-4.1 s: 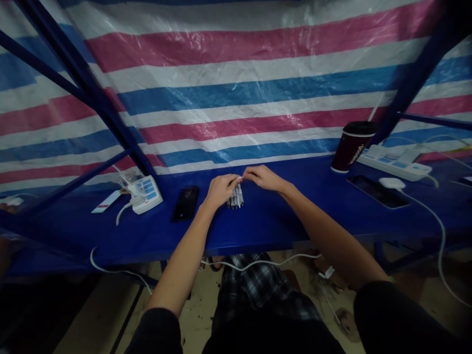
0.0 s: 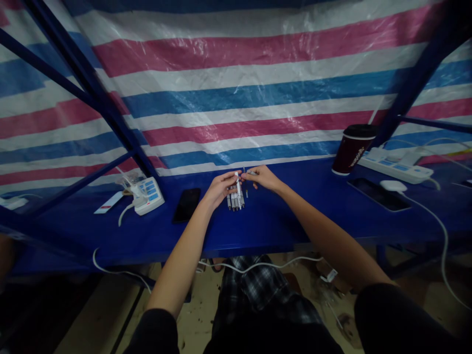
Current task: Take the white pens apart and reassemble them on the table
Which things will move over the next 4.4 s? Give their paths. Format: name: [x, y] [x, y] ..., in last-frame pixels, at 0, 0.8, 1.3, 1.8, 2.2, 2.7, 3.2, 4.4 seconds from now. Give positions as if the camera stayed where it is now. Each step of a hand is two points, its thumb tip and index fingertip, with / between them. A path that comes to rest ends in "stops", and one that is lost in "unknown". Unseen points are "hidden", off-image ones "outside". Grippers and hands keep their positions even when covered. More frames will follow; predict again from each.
white pen: [238, 183] [222, 177] [242, 189] [236, 183] [229, 179] [231, 180] [238, 180] [237, 180]
left hand: [239, 178]/[242, 172] [220, 166]/[222, 161] [245, 183]/[248, 176] [239, 179]/[239, 171] [232, 180]/[235, 175] [235, 183]/[239, 178] [239, 182]/[243, 173] [240, 182]/[243, 178]
right hand: [241, 176]/[243, 182] [241, 176]/[244, 182] [260, 149]/[255, 157] [240, 172]/[238, 174] [253, 172]/[250, 171] [250, 178]/[246, 176] [242, 180]/[244, 182] [243, 179]/[244, 181]

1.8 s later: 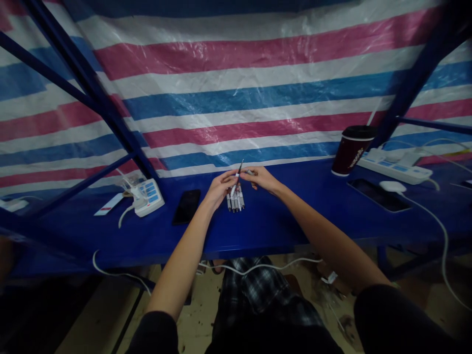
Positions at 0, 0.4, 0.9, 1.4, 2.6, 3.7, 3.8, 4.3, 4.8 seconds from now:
white pen: [235, 185] [228, 180] [231, 182] [237, 182] [235, 182] [223, 177] [222, 178] [222, 199] [223, 203]
white pen: [242, 198] [242, 198] [242, 198] [242, 198] [242, 198] [242, 198] [242, 198] [241, 196] [251, 191]
left hand: [239, 180]/[239, 172] [232, 182]/[235, 177] [235, 184]/[239, 179] [239, 183]/[243, 174] [240, 183]/[243, 180] [228, 169]/[225, 159] [229, 170]/[223, 157] [226, 189]/[223, 184] [222, 178]/[221, 176]
right hand: [240, 174]/[238, 175] [253, 174]/[250, 172] [250, 180]/[246, 178] [242, 182]/[244, 183] [243, 181]/[244, 182] [233, 184]/[235, 190] [232, 183]/[233, 189] [241, 194]/[247, 196] [249, 192]/[255, 189]

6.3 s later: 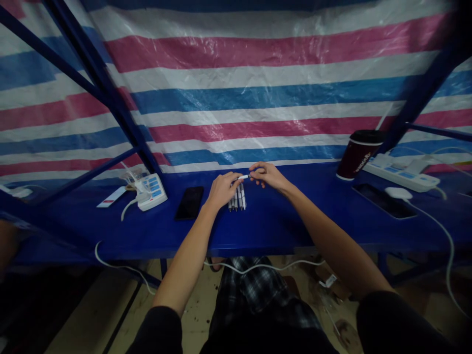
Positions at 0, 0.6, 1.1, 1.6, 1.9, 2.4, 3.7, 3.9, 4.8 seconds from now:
white pen: [244, 177] [240, 176] [235, 175] [231, 172] [231, 173] [231, 172] [236, 179] [237, 177] [238, 182]
left hand: [241, 179]/[244, 176] [238, 180]/[247, 174] [235, 178]/[243, 173] [232, 173]/[237, 168] [230, 174]/[237, 168] [230, 175]/[235, 168] [235, 181]/[243, 178] [240, 177]/[244, 173] [238, 177]/[242, 170]
right hand: [248, 175]/[250, 169] [255, 175]/[250, 171] [259, 166]/[257, 166] [256, 174]/[255, 179] [258, 192]/[256, 190] [251, 198]/[249, 197] [254, 173]/[255, 175] [252, 164]/[252, 168] [246, 172]/[244, 172]

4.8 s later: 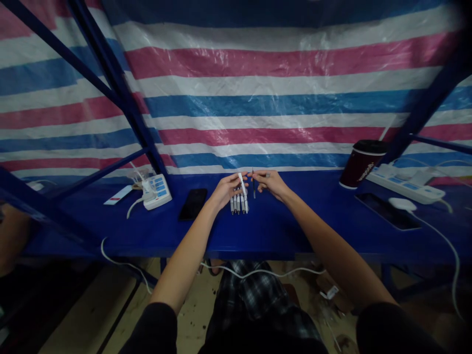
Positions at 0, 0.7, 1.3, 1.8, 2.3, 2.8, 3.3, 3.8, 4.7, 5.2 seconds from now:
left hand: [242, 180]/[247, 174] [244, 183]/[248, 177] [243, 183]/[248, 176] [243, 182]/[248, 177] [251, 188]/[253, 185] [250, 189]/[252, 185] [242, 186]/[245, 181] [241, 185]/[245, 181] [246, 184]/[250, 191] [247, 188]/[249, 187]
right hand: [251, 176]/[248, 176] [248, 178]/[250, 180] [248, 178]/[249, 180] [248, 179]/[248, 181] [261, 162]/[261, 166] [250, 175]/[251, 177] [262, 175]/[258, 173] [261, 180]/[256, 177] [252, 184]/[250, 183] [250, 185]/[250, 184]

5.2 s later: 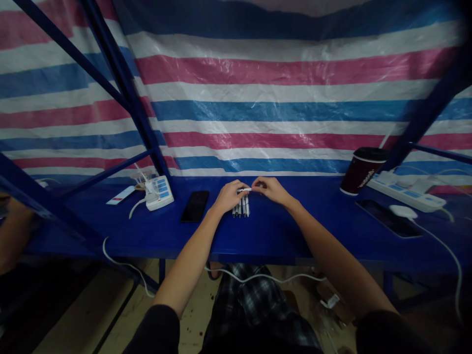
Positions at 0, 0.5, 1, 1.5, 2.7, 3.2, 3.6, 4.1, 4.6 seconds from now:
white pen: [246, 190] [246, 188] [245, 189] [238, 178] [242, 179] [230, 200] [231, 203] [233, 207] [233, 207]
white pen: [247, 206] [247, 206] [247, 206] [247, 206] [247, 206] [247, 202] [248, 202] [261, 201] [253, 184]
left hand: [249, 192]/[251, 190] [248, 189]/[251, 187] [248, 189]/[251, 188] [243, 179]/[236, 163] [240, 178]/[235, 163] [232, 196]/[230, 189] unknown
right hand: [252, 189]/[252, 188] [252, 186]/[253, 189] [251, 189]/[253, 189] [246, 188]/[247, 191] [245, 184]/[245, 190] [246, 199]/[253, 202] [246, 198]/[255, 202] [256, 201]/[262, 201] [257, 174]/[252, 183]

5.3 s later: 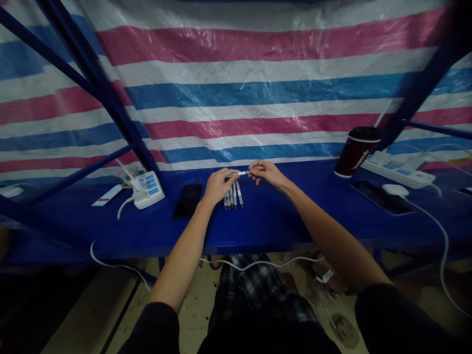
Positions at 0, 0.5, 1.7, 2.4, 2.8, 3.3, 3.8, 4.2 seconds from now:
white pen: [242, 173] [242, 175] [237, 179] [232, 178] [230, 177] [229, 174] [245, 161] [237, 167]
left hand: [238, 175]/[241, 173] [238, 176]/[241, 173] [239, 179]/[243, 178] [237, 178]/[239, 177] [235, 176]/[237, 175] [236, 173]/[238, 174] [253, 159]/[257, 158] [238, 159]/[242, 152]
right hand: [248, 171]/[250, 170] [250, 174]/[251, 166] [244, 173]/[248, 179] [257, 175]/[258, 170] [260, 166]/[258, 164] [252, 163]/[250, 162] [262, 133]/[258, 140] [253, 155]/[251, 164]

